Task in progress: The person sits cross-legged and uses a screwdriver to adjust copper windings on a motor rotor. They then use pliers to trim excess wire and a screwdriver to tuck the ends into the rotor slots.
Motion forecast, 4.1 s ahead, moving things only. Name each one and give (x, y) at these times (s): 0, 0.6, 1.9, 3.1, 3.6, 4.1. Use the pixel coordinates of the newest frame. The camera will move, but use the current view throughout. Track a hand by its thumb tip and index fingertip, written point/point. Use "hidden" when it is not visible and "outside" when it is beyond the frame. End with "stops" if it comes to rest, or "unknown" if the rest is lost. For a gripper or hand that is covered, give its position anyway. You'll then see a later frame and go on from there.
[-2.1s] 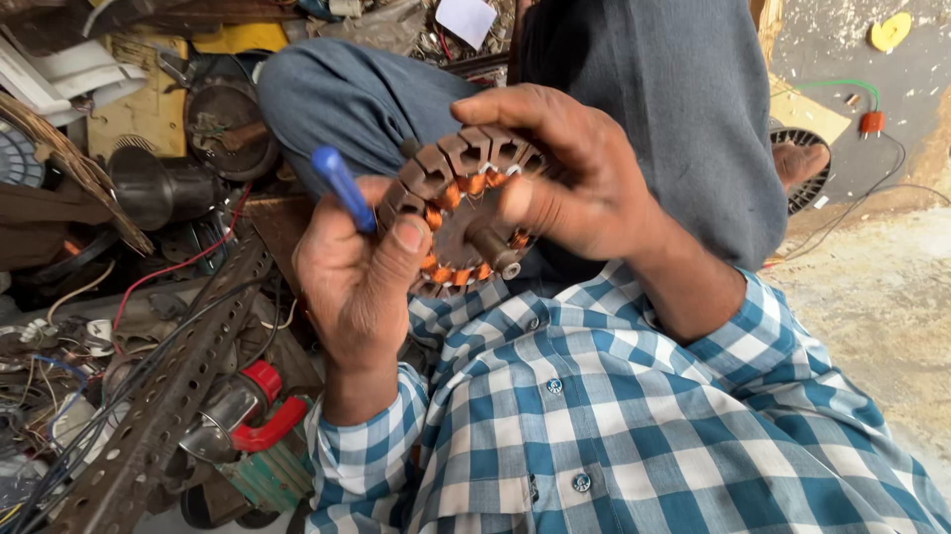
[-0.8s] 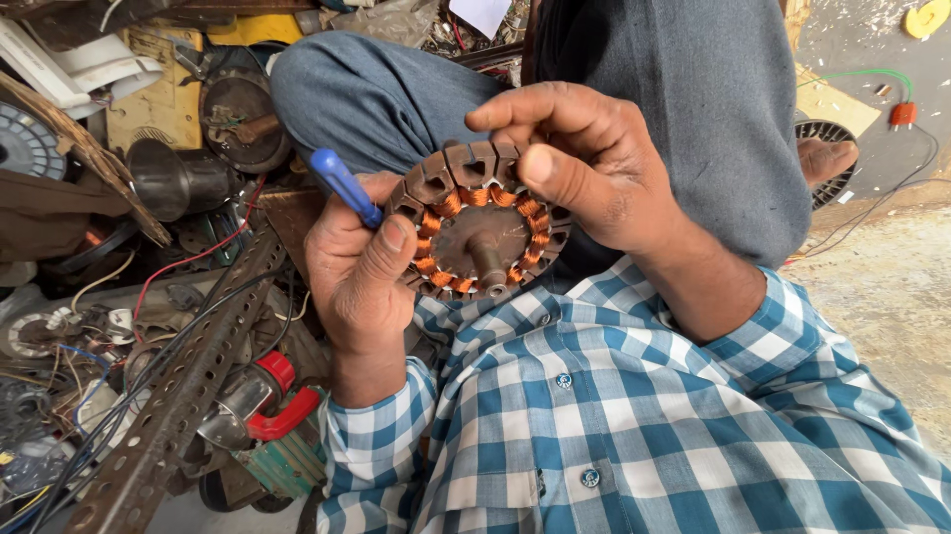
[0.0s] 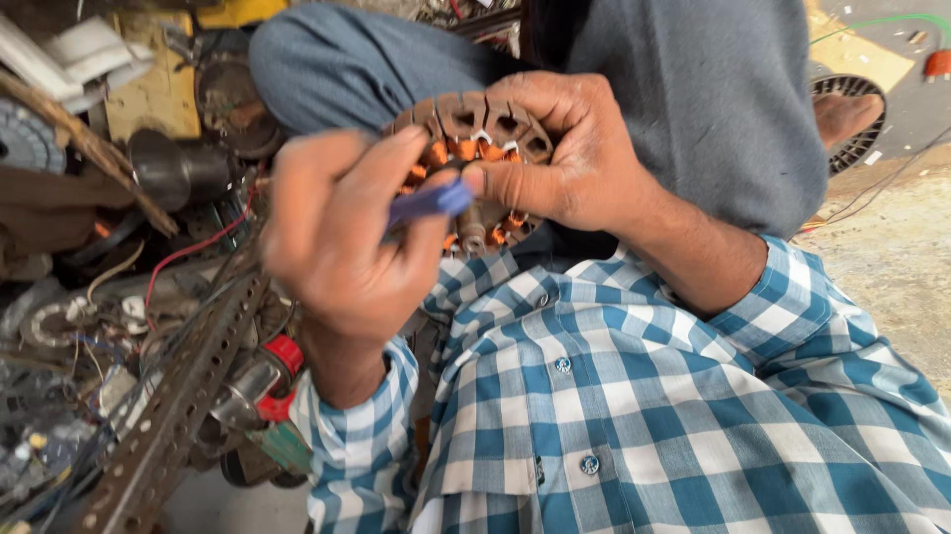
motor rotor with copper windings and shaft: (467, 172) (479, 180) (474, 200) (482, 180) (519, 149) (554, 147)
blue-handled screwdriver: (416, 208) (393, 199) (320, 250) (350, 195) (511, 300) (332, 382)
left hand: (438, 160)/(404, 130) (449, 147)/(428, 129) (447, 204)/(378, 194) (426, 206)/(406, 178) (529, 243)/(514, 208) (325, 404)/(387, 304)
right hand: (471, 184)/(469, 148) (484, 174)/(473, 148) (482, 213)/(475, 174) (504, 200)/(488, 139) (641, 53)/(462, 60) (678, 134)/(507, 2)

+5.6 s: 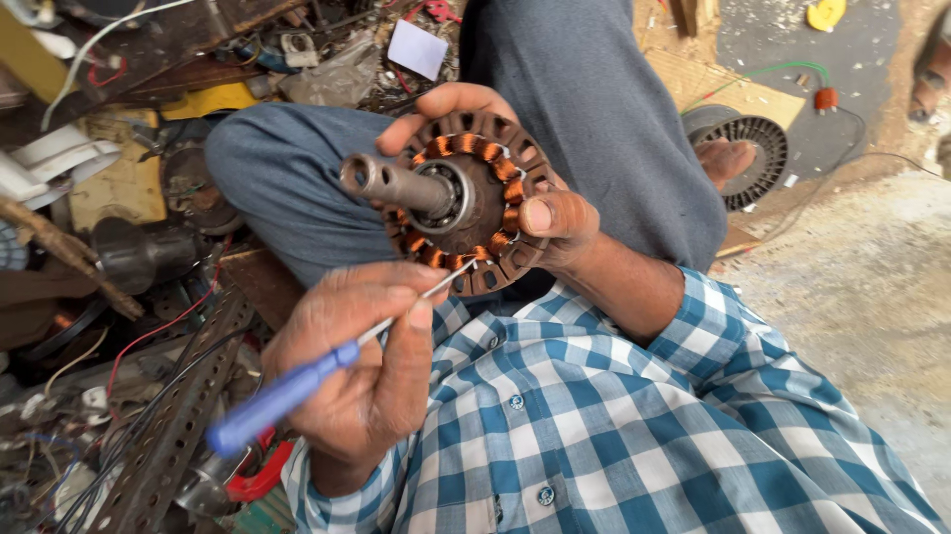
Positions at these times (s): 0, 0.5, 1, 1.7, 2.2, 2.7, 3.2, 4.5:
motor rotor with copper windings and shaft: (464, 200) (502, 240) (501, 262) (494, 234) (495, 200) (493, 190) (486, 158) (349, 132)
blue-handled screwdriver: (339, 357) (459, 449) (448, 461) (529, 405) (573, 374) (433, 429) (444, 326) (422, 302)
left hand: (418, 303)/(397, 290) (522, 381)/(500, 367) (507, 432)/(476, 392) (577, 461)/(576, 448) (541, 311)/(555, 299) (526, 403)/(506, 375) (441, 334)/(429, 314) (280, 76)/(352, 27)
right hand: (538, 203)/(434, 107) (565, 186)/(416, 173) (591, 154)/(447, 131) (586, 116)/(445, 104) (574, 98)/(433, 93) (576, 76)/(434, 81) (568, 63)/(436, 80) (391, 191)/(393, 154)

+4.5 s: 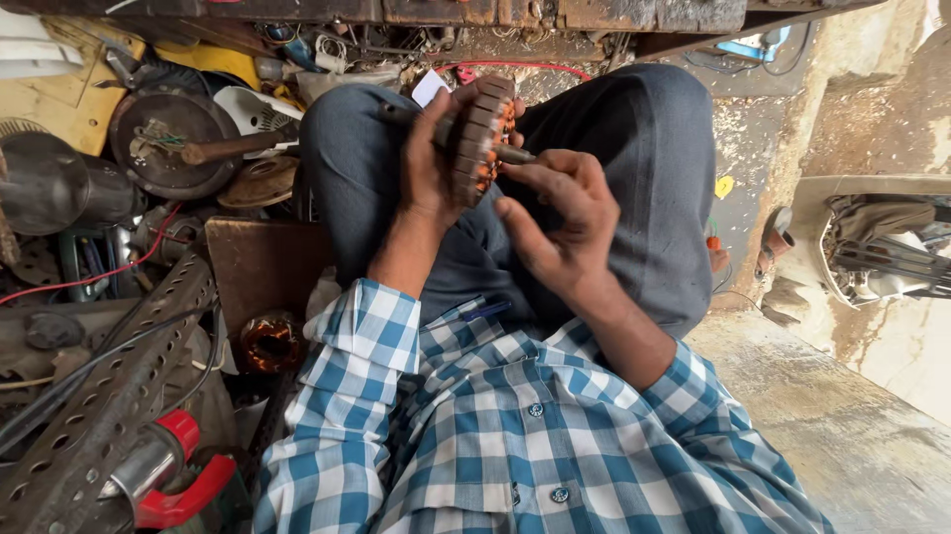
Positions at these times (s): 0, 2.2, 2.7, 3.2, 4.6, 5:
motor rotor with copper windings and shaft: (478, 141) (486, 153) (512, 160) (503, 150) (521, 169) (525, 208)
snips with red and yellow handles: hidden hidden (913, 83) (755, 14) (664, 298) (691, 315)
left hand: (437, 73)/(509, 62) (462, 47)/(550, 65) (497, 71)/(542, 55) (480, 62)/(533, 53) (511, 116)/(517, 78) (538, 175)/(518, 111)

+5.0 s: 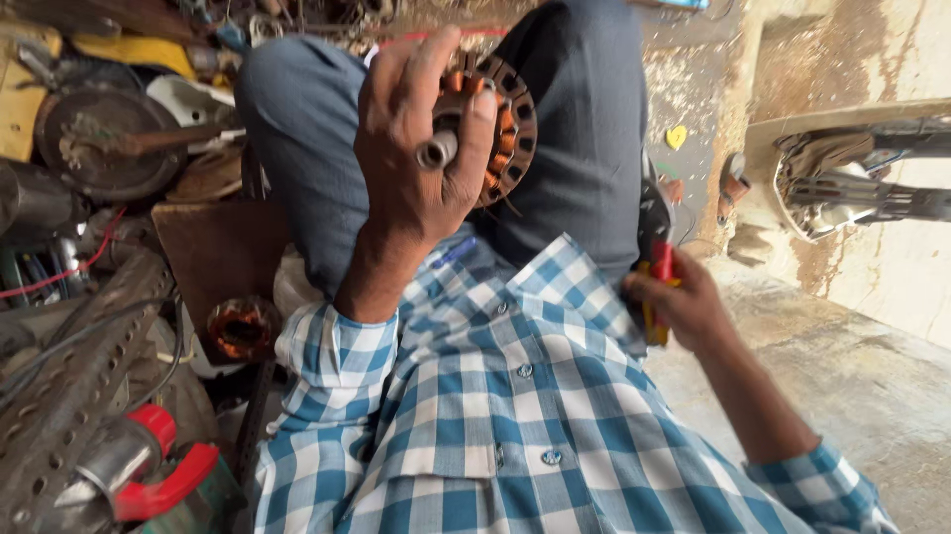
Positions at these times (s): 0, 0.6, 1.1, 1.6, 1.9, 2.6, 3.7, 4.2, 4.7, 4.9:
motor rotor with copper windings and shaft: (473, 133) (490, 153) (499, 128) (507, 131) (500, 135) (496, 156) (306, 216) (356, 209) (352, 235) (367, 246)
snips with red and yellow handles: (657, 249) (703, 239) (597, 267) (588, 256) (587, 248) (551, 243) (515, 196) (528, 180) (534, 180) (541, 182)
left hand: (481, 95)/(452, 32) (495, 115)/(476, 77) (516, 107)/(482, 44) (525, 116)/(494, 50) (518, 119)/(491, 47) (509, 132)/(485, 79) (307, 170)/(271, 137) (388, 208)/(344, 160) (393, 241)/(343, 187) (407, 259)/(353, 190)
right hand: (627, 282)/(640, 261) (672, 285)/(681, 275) (618, 328)/(612, 309) (615, 317)/(604, 300) (615, 313)/(617, 294) (582, 299)/(591, 277) (544, 277)/(532, 267) (523, 247)/(494, 233) (523, 244)/(493, 228) (514, 247)/(494, 224)

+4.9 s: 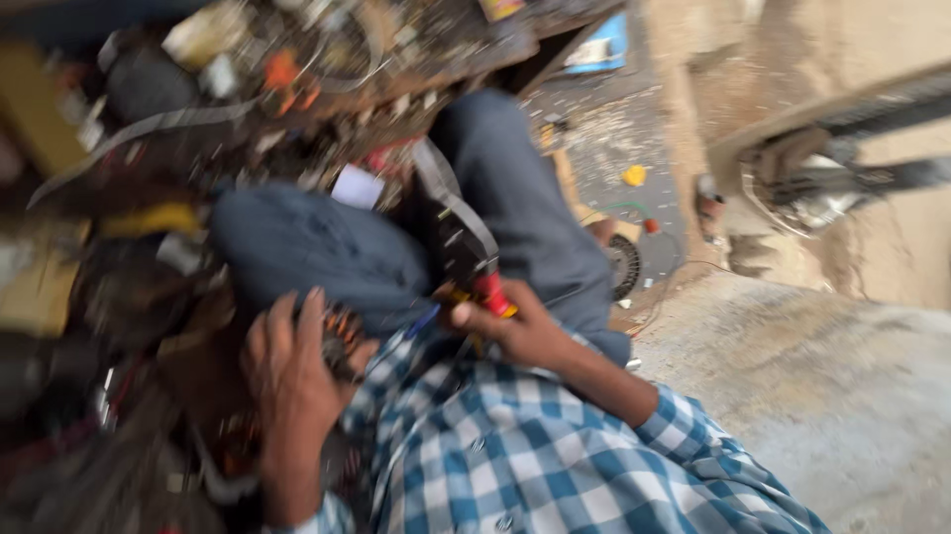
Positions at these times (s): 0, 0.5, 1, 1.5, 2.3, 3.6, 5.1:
snips with red and yellow handles: (470, 252) (466, 251) (407, 226) (448, 228) (460, 229) (465, 242) (465, 232)
left hand: (372, 345)/(312, 295) (387, 365)/(323, 286) (419, 255)/(382, 204) (437, 246)/(427, 191) (441, 254)/(441, 199) (462, 249)/(458, 212) (455, 242)/(448, 199)
right hand: (456, 313)/(441, 297) (453, 315)/(443, 293) (433, 334)/(419, 282) (451, 240)/(454, 227) (459, 250)/(455, 249) (493, 237)/(490, 237) (483, 227)/(474, 233)

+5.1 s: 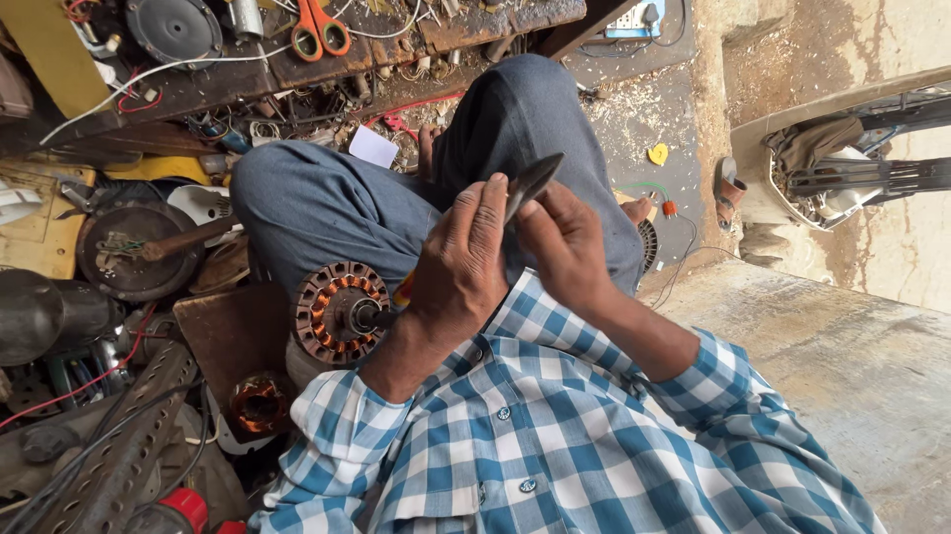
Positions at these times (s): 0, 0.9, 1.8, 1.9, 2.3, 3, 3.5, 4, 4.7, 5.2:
motor rotor with copper windings and shaft: (343, 313) (343, 313) (348, 303) (332, 302) (351, 274) (391, 250) (423, 248) (437, 234) (430, 229) (415, 231)
snips with red and yellow handles: (508, 208) (440, 188) (517, 238) (531, 248) (548, 309) (542, 301) (538, 293) (530, 283) (531, 269) (516, 262)
left hand: (498, 218)/(497, 172) (448, 175)/(433, 137) (383, 289)/(330, 247) (354, 276)/(315, 242) (373, 255)/(327, 217) (426, 240)/(380, 191) (439, 243)/(413, 188) (457, 235)/(432, 172) (445, 221)/(420, 170) (426, 223)/(410, 165)
right hand: (526, 203)/(515, 209) (455, 271)/(478, 233) (543, 311)/(526, 296) (569, 328)/(550, 316) (604, 360)/(576, 338) (598, 351)/(581, 335) (559, 336)/(586, 318) (559, 325)/(575, 317) (566, 311)/(595, 293) (563, 291)/(579, 269)

